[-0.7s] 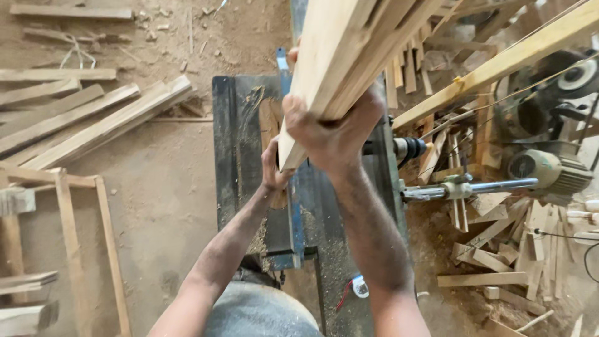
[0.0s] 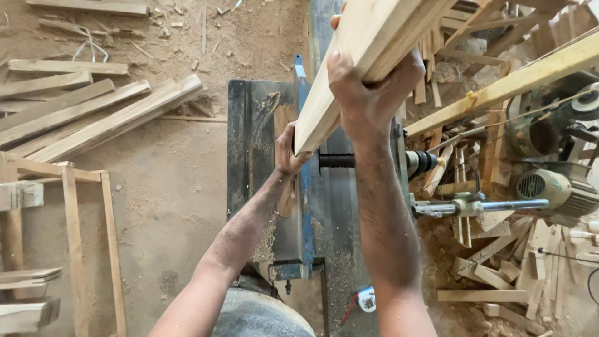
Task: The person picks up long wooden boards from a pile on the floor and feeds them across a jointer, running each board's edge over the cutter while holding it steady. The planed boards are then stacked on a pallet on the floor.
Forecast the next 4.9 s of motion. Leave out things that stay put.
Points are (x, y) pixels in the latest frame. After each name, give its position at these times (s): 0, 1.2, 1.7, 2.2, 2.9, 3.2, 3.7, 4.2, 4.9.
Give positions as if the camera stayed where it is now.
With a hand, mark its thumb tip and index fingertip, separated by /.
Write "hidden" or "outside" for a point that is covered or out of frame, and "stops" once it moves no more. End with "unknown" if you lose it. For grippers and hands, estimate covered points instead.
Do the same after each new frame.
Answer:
pale wooden board with slotted end: (360, 56) (252, 110) (362, 125) (378, 96) (364, 54) outside (218, 42) (95, 271) outside
left hand: (312, 151)/(304, 121) (307, 203)/(304, 175) (306, 203)/(288, 159) (311, 182)/(303, 145) (312, 150)/(302, 122) (312, 111)/(302, 87) (219, 60)/(234, 67) (134, 267)/(165, 256) outside
right hand: (343, 58)/(356, 11) (256, 200)/(308, 121) (321, 171)/(338, 129) (326, 142)/(381, 110) (329, 84)/(348, 33) (326, 14)/outside (262, 99)/(269, 81) (172, 303)/(170, 299) (21, 334)/(12, 300)

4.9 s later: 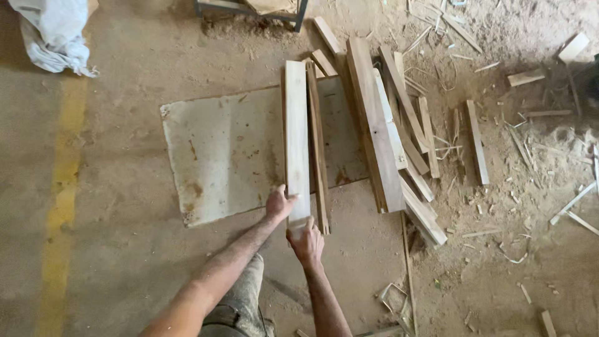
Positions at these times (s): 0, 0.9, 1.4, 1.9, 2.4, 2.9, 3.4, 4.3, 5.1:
pale wooden board with slotted end: (298, 140) (238, 151) (242, 170) hidden hidden hidden hidden hidden hidden
grooved wooden board: (317, 145) (255, 134) (272, 178) hidden hidden hidden hidden hidden hidden
left hand: (303, 190)/(285, 178) (253, 176)/(245, 181) (246, 182)/(239, 185) unknown
right hand: (286, 229)/(311, 215) (245, 155)/(264, 156) (256, 225)/(271, 218) outside outside outside outside outside outside

